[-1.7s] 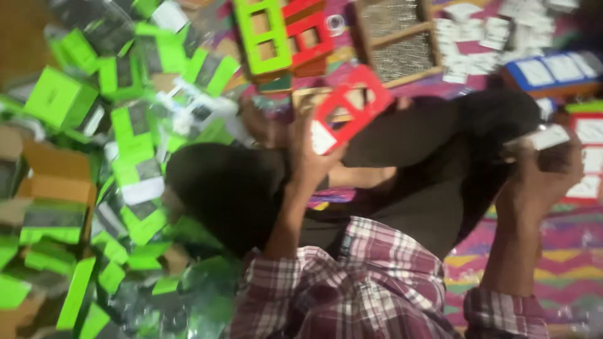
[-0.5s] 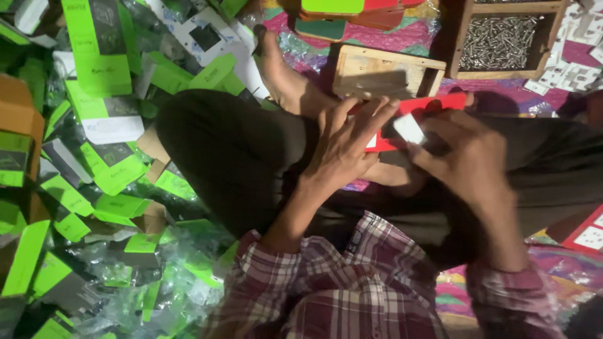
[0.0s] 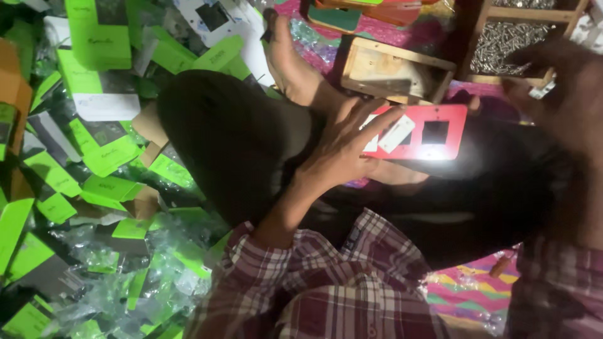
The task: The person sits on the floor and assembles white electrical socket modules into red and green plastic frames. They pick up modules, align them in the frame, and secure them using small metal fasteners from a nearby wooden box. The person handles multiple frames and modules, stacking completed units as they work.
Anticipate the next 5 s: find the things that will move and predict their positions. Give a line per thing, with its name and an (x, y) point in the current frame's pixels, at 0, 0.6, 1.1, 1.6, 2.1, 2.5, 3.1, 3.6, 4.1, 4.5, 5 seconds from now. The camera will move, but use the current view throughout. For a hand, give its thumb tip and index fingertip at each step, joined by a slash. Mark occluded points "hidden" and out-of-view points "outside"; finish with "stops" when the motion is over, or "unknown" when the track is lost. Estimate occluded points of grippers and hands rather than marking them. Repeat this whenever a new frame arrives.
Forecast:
red plastic frame with white socket: (411, 132) (411, 124) (414, 124) (414, 128) (403, 130) (405, 129) (413, 131) (393, 89) (373, 76) (370, 77) (384, 85)
white switch module: (397, 134) (391, 131) (390, 132) (390, 132) (390, 135) (390, 135) (389, 131) (372, 105) (362, 92) (363, 94) (375, 100)
left hand: (380, 158)/(402, 108) (387, 158)/(396, 109) (386, 148)/(383, 113) (383, 150)/(382, 115) (385, 149)/(381, 113) (384, 149)/(382, 118) (379, 154)/(386, 112) (371, 132)/(365, 88) (346, 113)/(364, 90) (346, 111)/(367, 104) (371, 118)/(378, 106)
right hand: (497, 93)/(500, 76) (505, 47)/(502, 45) (516, 43)/(516, 42) (423, 124)/(423, 116) (397, 129)/(396, 118) (394, 129)/(402, 105) (415, 106)/(423, 94) (488, 4)/outside outside/(520, 7) (392, 104)/(391, 100) (398, 101)/(399, 99)

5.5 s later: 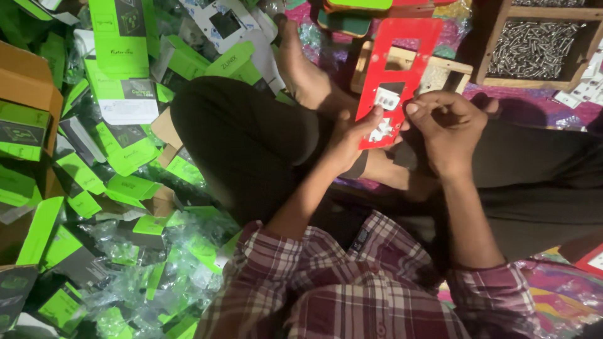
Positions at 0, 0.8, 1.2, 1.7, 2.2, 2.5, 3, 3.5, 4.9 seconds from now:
red plastic frame with white socket: (396, 83) (407, 84) (404, 80) (409, 82) (397, 80) (403, 82) (403, 82) (393, 81) (386, 74)
left hand: (382, 108)/(394, 109) (380, 114)/(394, 116) (380, 116)/(390, 114) (380, 116)/(391, 120) (378, 115)/(393, 110) (386, 123)/(393, 100) (386, 115)/(394, 106) (378, 106)/(389, 106) (371, 111)/(383, 105)
right hand: (414, 105)/(421, 100) (416, 107)/(424, 104) (415, 105)/(422, 103) (414, 106)/(423, 104) (424, 95)/(432, 99) (423, 99)/(434, 94) (413, 105)/(425, 100) (401, 106)/(408, 105) (425, 125)/(408, 99)

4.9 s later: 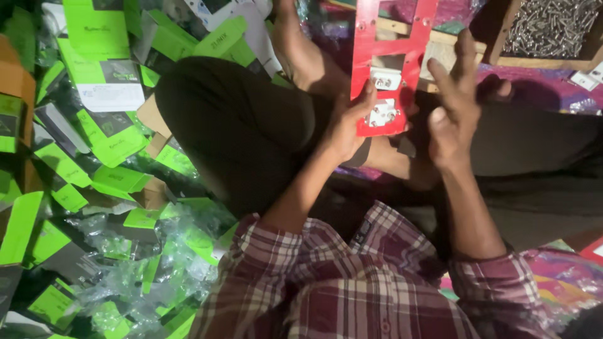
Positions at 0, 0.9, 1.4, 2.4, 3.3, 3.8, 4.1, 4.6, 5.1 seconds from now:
red plastic frame with white socket: (390, 55) (417, 66) (417, 68) (420, 62) (417, 49) (420, 52) (418, 52) (412, 47) (409, 46)
white switch module: (385, 79) (388, 86) (388, 84) (388, 83) (401, 74) hidden hidden hidden hidden
left hand: (374, 95)/(386, 88) (402, 103)/(401, 70) (398, 113)/(399, 70) (397, 117)/(394, 100) (386, 95)/(386, 72) (388, 97)/(390, 75) (388, 98)/(390, 75) (386, 95)/(386, 71) (384, 92)/(379, 63)
right hand: (433, 110)/(415, 81) (524, 37)/(529, 28) (467, 77)/(472, 76) (536, 28)/(539, 41) (544, 9)/(540, 10) (408, 82)/(408, 73) (407, 79)/(407, 72) (399, 79)/(401, 69) (394, 78)/(396, 69)

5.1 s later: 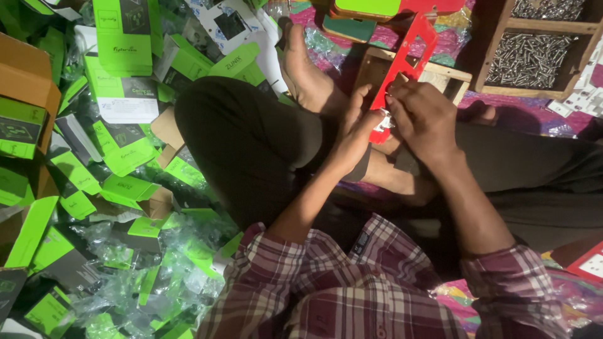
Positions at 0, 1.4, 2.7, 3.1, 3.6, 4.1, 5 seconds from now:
red plastic frame with white socket: (403, 73) (411, 77) (402, 81) (392, 109) (418, 115) (395, 122) (414, 123)
white switch module: hidden hidden hidden hidden (388, 138) (372, 137) (384, 131)
left hand: (381, 113)/(377, 87) (388, 121)/(384, 92) (382, 126)/(381, 96) (386, 152)/(388, 99) (405, 149)/(410, 98) (386, 151)/(396, 105) (399, 155)/(397, 93)
right hand: (390, 101)/(393, 93) (403, 100)/(408, 90) (394, 107)/(401, 101) (402, 122)/(400, 117) (557, 110)/(584, 75) (553, 179)/(566, 150) (592, 159)/(602, 152)

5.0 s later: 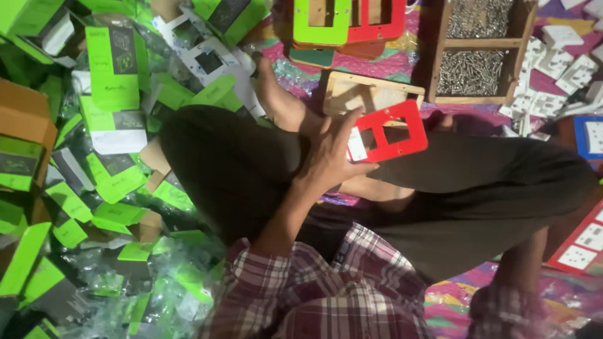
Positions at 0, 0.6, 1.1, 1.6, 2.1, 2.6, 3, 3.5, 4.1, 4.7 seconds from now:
white switch module: (356, 144) hidden hidden (366, 144) stops
white switch module: hidden (370, 136) (378, 139) (378, 139) (379, 141) (381, 141) stops
left hand: (373, 166)/(362, 110) (369, 166)/(366, 115) (373, 159)/(371, 125) (375, 156)/(366, 121) (376, 157)/(367, 124) (376, 158)/(368, 124) (379, 158)/(369, 125) stops
right hand: (550, 156)/(559, 150) (366, 149)/(384, 135) (374, 152)/(391, 138) (465, 74)/(471, 65) (485, 64)/(491, 58) (401, 120)/(401, 116) (377, 126)/(382, 121) (378, 125)/(384, 122) (377, 126)/(385, 125) (376, 132)/(383, 117)

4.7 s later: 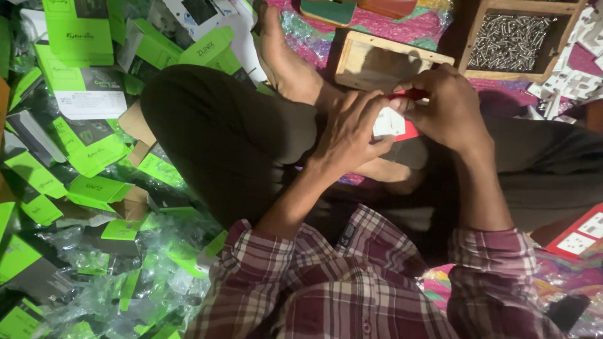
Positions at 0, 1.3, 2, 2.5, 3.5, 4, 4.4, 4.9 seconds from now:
red plastic frame with white socket: (401, 119) (383, 84) (383, 94) (382, 85) (370, 87) (366, 86) (369, 92) (361, 93)
white switch module: (383, 122) (372, 104) (374, 111) (373, 104) (369, 106) (369, 102) (371, 109) (364, 110)
white switch module: (397, 121) (378, 92) (379, 99) (378, 91) (368, 92) (365, 90) (370, 97) (362, 100)
left hand: (389, 137)/(388, 101) (368, 116)/(372, 80) (362, 114)/(383, 113) (364, 110)/(381, 91) (362, 103)/(367, 99) (367, 102)/(362, 80) (374, 108)/(375, 96) (365, 111)/(367, 97)
right hand: (391, 106)/(400, 89) outside outside outside (391, 80)/(380, 84) (387, 77)/(376, 87) (386, 79)/(380, 90) (382, 81)/(371, 93)

